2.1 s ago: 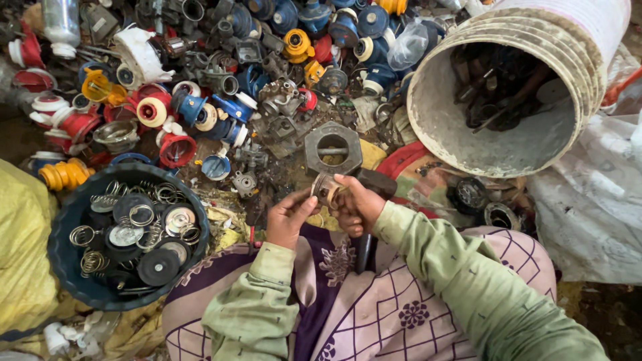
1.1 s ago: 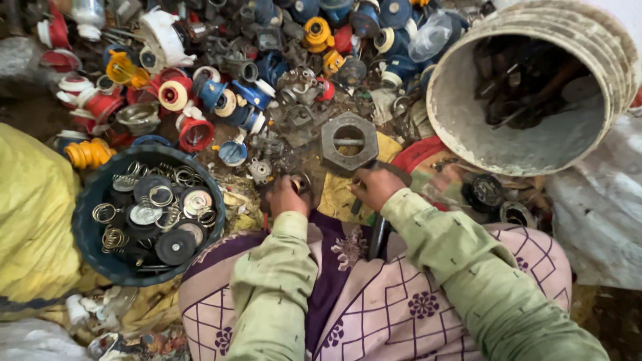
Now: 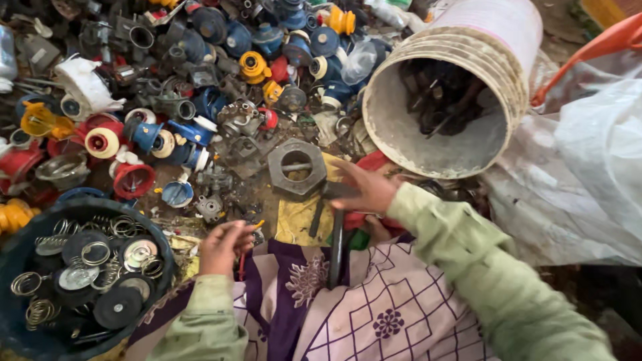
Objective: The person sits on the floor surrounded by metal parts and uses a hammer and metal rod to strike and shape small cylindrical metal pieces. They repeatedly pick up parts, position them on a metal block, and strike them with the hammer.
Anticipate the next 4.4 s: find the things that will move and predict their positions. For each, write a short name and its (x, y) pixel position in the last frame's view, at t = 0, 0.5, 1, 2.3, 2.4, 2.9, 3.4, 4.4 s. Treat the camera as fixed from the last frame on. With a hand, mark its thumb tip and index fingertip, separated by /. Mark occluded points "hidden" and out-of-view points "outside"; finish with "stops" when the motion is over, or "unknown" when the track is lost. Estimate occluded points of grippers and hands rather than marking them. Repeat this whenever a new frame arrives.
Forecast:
long bent metal rod: hidden hidden (308, 205) (245, 212) (245, 213) (237, 216) (246, 224) (250, 220)
left hand: (235, 226)/(241, 224) (237, 230)/(241, 231) (252, 224)/(257, 216) (274, 226)/(266, 231) (272, 224)/(265, 229) (245, 216)/(251, 221) (232, 218)/(238, 219) (281, 229)/(276, 231)
right hand: (341, 206)/(340, 165) (416, 128)/(417, 123) (298, 248)/(305, 255) (304, 271)/(302, 260) (305, 272)/(302, 261) (308, 269)/(301, 260) (310, 270)/(296, 260) (301, 231)/(298, 205)

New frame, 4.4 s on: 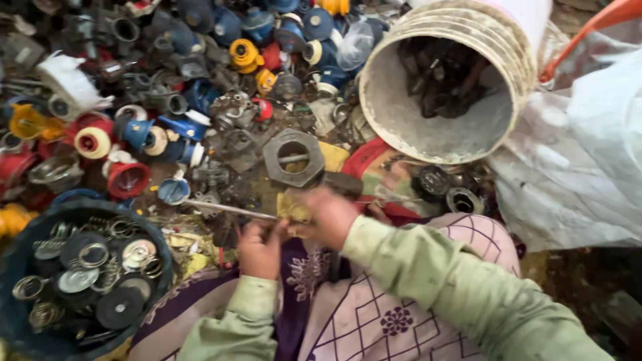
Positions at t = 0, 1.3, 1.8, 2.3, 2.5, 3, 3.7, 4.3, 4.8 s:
small hollow metal cylinder: hidden hidden (295, 226) (301, 184) (298, 196) (300, 210) (284, 225) (292, 206) (298, 196)
long bent metal rod: (251, 214) hidden (456, 180) stops
left hand: (283, 222)/(277, 223) (305, 236)/(301, 236) (310, 222)/(304, 220) (302, 207)/(279, 187) (306, 208)/(289, 179) (279, 203)/(294, 195) (254, 204)/(277, 217) (255, 201)/(286, 214) (262, 198)/(283, 205)
right hand: (302, 223)/(298, 197) (418, 103)/(425, 90) (313, 181)/(318, 171) (314, 194)/(321, 184) (315, 192)/(312, 191) (306, 191)/(305, 203) (301, 198)/(315, 208) (307, 211)/(311, 215) (314, 190)/(309, 192)

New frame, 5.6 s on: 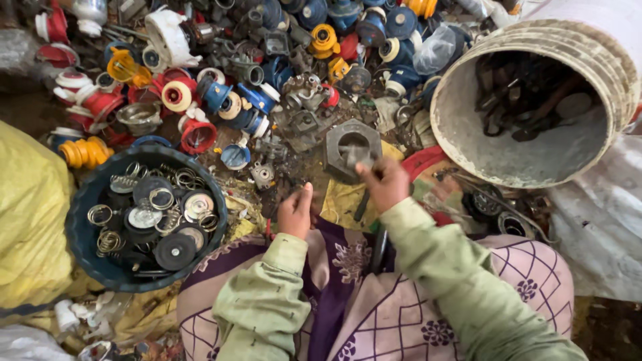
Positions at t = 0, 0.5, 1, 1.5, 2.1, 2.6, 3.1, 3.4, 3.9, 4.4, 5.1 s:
small hollow metal cylinder: (356, 160) (387, 137) (360, 160) (321, 203) (315, 229) (321, 235) (315, 230) (308, 220) (317, 221) (318, 226) (316, 164)
hammer with dark handle: (381, 236) (381, 236) (381, 236) (381, 236) (381, 236) (381, 236) (381, 236) (381, 236) (381, 236) (381, 236) (381, 200)
left hand: (307, 186)/(315, 197) (300, 188)/(313, 198) (300, 185)/(312, 196) (325, 215)/(326, 201) (333, 250)/(312, 210) (331, 246)/(315, 213) (337, 241)/(310, 207) (290, 220)/(307, 194) (312, 219)/(317, 201) (303, 217)/(316, 205) (330, 171)/(318, 152)
right hand: (361, 170)/(374, 173) (378, 169)/(390, 172) (360, 173)/(374, 174) (348, 190)/(349, 194) (335, 214)/(333, 234) (337, 212)/(336, 228) (416, 155)/(406, 152) (339, 224)/(341, 223) (331, 223)/(344, 225) (331, 221)/(343, 226) (357, 205)/(361, 206)

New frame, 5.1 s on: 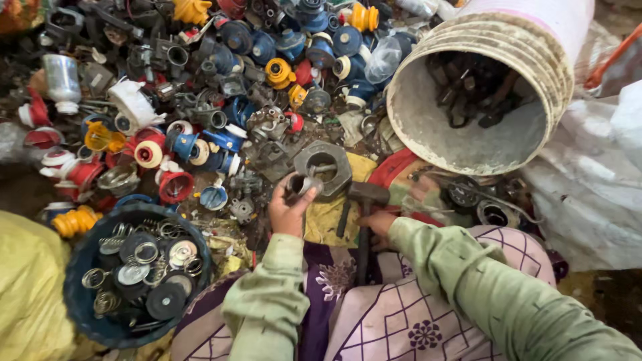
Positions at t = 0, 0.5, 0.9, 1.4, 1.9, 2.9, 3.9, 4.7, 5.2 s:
small hollow metal cylinder: (300, 188) (321, 189) (327, 189) (322, 195) (320, 194) (318, 184) (306, 240) (279, 244) (267, 243)
hammer with dark handle: (366, 211) (378, 210) (399, 153) (341, 196) (346, 191) (396, 174) (382, 208) (392, 212) (392, 212)
short dark metal chisel: (343, 219) (343, 219) (343, 219) (343, 219) (343, 219) (343, 219) (343, 219) (355, 205) (314, 233)
left hand: (314, 191)/(299, 175) (334, 198)/(314, 180) (337, 200)/(319, 179) (336, 202)/(318, 186) (336, 201)/(320, 181) (310, 190)/(312, 178) (283, 233)/(310, 228) (264, 240)/(274, 225) (247, 230)/(275, 223)
right hand: (352, 218)/(358, 218) (366, 216)/(367, 220) (389, 194)/(410, 163) (344, 229)/(359, 210) (345, 213)/(366, 219) (390, 192)/(395, 205) (358, 227)/(373, 219) (345, 228)/(349, 221) (357, 219)/(352, 212)

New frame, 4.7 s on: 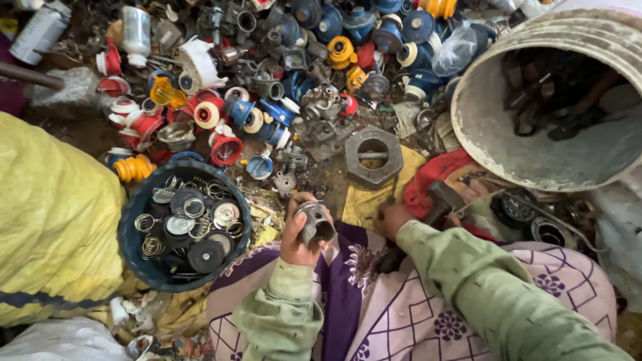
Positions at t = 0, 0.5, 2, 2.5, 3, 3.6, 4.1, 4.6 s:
small hollow metal cylinder: (314, 223) (301, 219) (299, 210) (285, 196) (307, 214) (328, 225) (334, 226) (387, 158)
short dark metal chisel: (391, 198) (365, 218) (345, 209) (376, 219) hidden hidden hidden hidden
left hand: (300, 216)/(311, 203) (285, 204)/(311, 202) (110, 170)/(116, 154) (295, 200)/(280, 178) (288, 207)/(312, 200) (304, 216)/(321, 211) (315, 212)/(331, 216) (317, 210)/(329, 215)
right hand: (374, 220)/(379, 214) (398, 212)/(393, 204) (362, 212)/(355, 211) (380, 225)/(381, 223) (354, 212)/(354, 199) (349, 228)/(361, 227) (348, 244)/(348, 231) (390, 172)/(406, 172)

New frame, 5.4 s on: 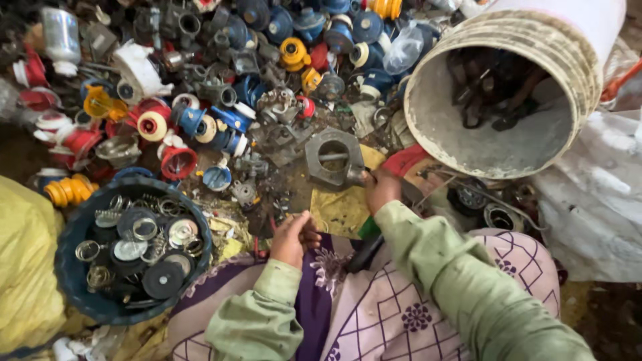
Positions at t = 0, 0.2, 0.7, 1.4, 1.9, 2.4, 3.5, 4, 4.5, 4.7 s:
small hollow metal cylinder: (357, 176) (366, 140) (371, 139) (314, 214) (309, 214) (307, 220) (342, 162) (366, 156) (343, 176) (359, 160)
left hand: (302, 214)/(307, 222) (303, 218)/(308, 224) (300, 215)/(304, 214) (293, 214)/(316, 215) (295, 220)/(304, 202) (306, 241)/(303, 199) (303, 225)/(303, 196) (314, 224)/(317, 211) (316, 224)/(318, 212) (309, 223)/(311, 215)
right hand: (359, 164)/(368, 167) (379, 161)/(383, 161) (391, 136)/(383, 152) (328, 202)/(323, 212) (325, 224)/(322, 211) (327, 220)/(321, 210) (364, 171)/(361, 169) (363, 160)/(365, 158) (348, 181)/(353, 180) (354, 170)/(356, 167)

